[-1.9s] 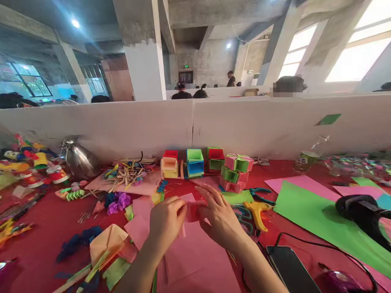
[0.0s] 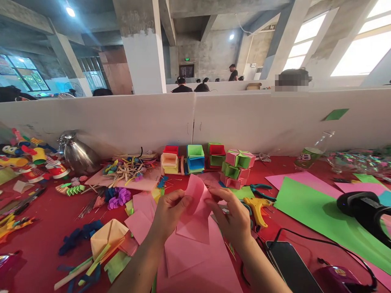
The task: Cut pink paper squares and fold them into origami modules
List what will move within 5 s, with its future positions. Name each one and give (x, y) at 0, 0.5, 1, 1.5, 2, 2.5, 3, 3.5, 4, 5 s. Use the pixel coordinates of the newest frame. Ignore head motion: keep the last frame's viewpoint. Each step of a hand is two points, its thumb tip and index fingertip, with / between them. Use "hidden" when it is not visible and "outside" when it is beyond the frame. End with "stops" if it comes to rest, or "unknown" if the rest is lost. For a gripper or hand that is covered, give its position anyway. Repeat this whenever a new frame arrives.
folded pink paper square: (195, 210) (194, 209) (192, 212) (192, 208) (191, 209) (190, 209) (193, 209) (193, 211) (196, 215) (201, 222)
left hand: (191, 196)/(188, 209) (191, 196)/(188, 206) (188, 192)/(187, 200) (190, 197)/(185, 212) (187, 197)/(187, 197) (185, 196)/(182, 199) (189, 199)/(184, 196) (190, 201)/(189, 203) (192, 202)/(192, 206) (194, 201)/(193, 208)
right hand: (210, 199)/(207, 192) (211, 199)/(202, 188) (205, 213)/(202, 189) (204, 206)/(197, 185) (202, 207)/(197, 198) (204, 207)/(200, 204) (206, 203)/(203, 204) (206, 204)/(205, 210) (206, 205)/(203, 206) (207, 197)/(205, 202)

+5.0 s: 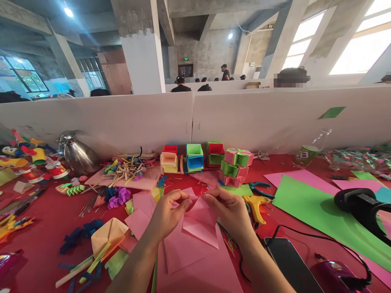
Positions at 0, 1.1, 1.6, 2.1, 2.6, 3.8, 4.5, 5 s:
folded pink paper square: (200, 219) (195, 218) (193, 213) (195, 213) (194, 213) (196, 222) (197, 221) (198, 225)
left hand: (192, 198)/(192, 206) (196, 205)/(191, 208) (188, 196)/(184, 208) (188, 195)/(187, 207) (189, 197)/(193, 197) (198, 205)/(202, 205) (197, 204)/(190, 210) (200, 209)/(196, 213)
right hand: (205, 194)/(204, 200) (203, 202)/(200, 194) (206, 200)/(203, 203) (208, 198)/(209, 200) (208, 199)/(204, 202) (203, 205)/(199, 208) (204, 200)/(205, 209) (202, 200)/(205, 212)

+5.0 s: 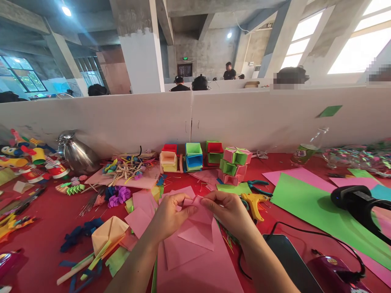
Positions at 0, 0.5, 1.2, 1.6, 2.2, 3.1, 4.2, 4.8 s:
folded pink paper square: (197, 221) (206, 192) (192, 194) (193, 197) (193, 199) (193, 200) (198, 202) (200, 203)
left hand: (199, 206)/(195, 210) (170, 184)/(191, 183) (191, 190)/(194, 193) (189, 190)/(192, 191) (193, 192)/(191, 199) (199, 195)/(200, 193) (204, 203)/(203, 203) (205, 203)/(206, 199)
right hand: (201, 198)/(204, 209) (215, 183)/(215, 189) (203, 191)/(204, 188) (203, 192)/(203, 195) (204, 193)/(204, 199) (203, 191)/(204, 196) (204, 194)/(204, 196) (204, 196)/(210, 201)

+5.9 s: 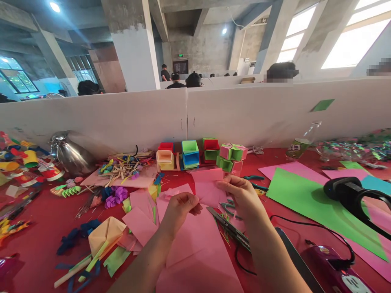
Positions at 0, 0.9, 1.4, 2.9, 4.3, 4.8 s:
folded pink paper square: (209, 186) (201, 191) (195, 189) (188, 182) (190, 193) (190, 192)
left hand: (200, 195)/(199, 205) (203, 199)/(194, 205) (197, 193)/(195, 203) (192, 191)/(192, 196) (190, 189)/(190, 192) (189, 189)/(191, 190)
right hand: (216, 182)/(226, 190) (209, 180)/(214, 189) (204, 184)/(201, 184) (195, 189)/(196, 201) (201, 186)/(201, 179) (205, 187)/(199, 184)

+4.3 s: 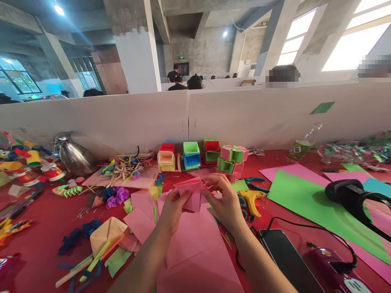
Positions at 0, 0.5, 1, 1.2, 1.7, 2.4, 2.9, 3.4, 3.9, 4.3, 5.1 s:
folded pink paper square: (191, 194) (191, 193) (191, 190) (193, 195) (201, 196) (203, 192) (192, 192) (191, 196) (185, 189) (186, 191) (189, 195)
left hand: (191, 190)/(191, 193) (190, 190)/(192, 191) (191, 190)/(193, 190) (193, 192)/(194, 189) (202, 197)/(202, 204) (202, 198)/(193, 208) (191, 190)/(194, 187) (191, 190)/(194, 187) (185, 186)/(184, 185) (187, 186)/(186, 186) (189, 190)/(187, 186)
right hand: (203, 187)/(202, 180) (206, 188)/(201, 185) (199, 189)/(200, 177) (199, 189)/(198, 180) (209, 182)/(209, 187) (207, 185)/(209, 187) (203, 188)/(205, 175) (205, 192)/(200, 187) (202, 191)/(201, 188) (198, 192)/(197, 181) (204, 191)/(200, 186)

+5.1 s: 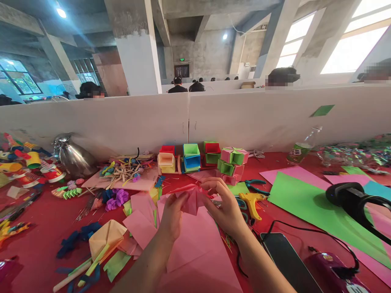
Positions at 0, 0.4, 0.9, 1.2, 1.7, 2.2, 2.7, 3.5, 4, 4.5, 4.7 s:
folded pink paper square: (189, 198) (186, 196) (185, 196) (188, 199) (192, 201) (194, 197) (202, 198) (194, 209) (194, 208) (193, 201) (194, 202)
left hand: (190, 193)/(187, 189) (186, 189)/(184, 185) (182, 187)/(183, 186) (185, 188)/(185, 191) (188, 191)/(190, 194) (191, 195)/(192, 196) (200, 205)/(201, 203) (180, 189)/(179, 204) unknown
right hand: (204, 194)/(201, 189) (201, 195)/(196, 186) (194, 207)/(193, 212) (195, 205)/(195, 198) (200, 203)/(205, 189) (197, 206)/(194, 195) (204, 195)/(198, 193) (201, 206)/(191, 203) (197, 212)/(189, 205) (199, 201)/(193, 194) (202, 199)/(194, 200)

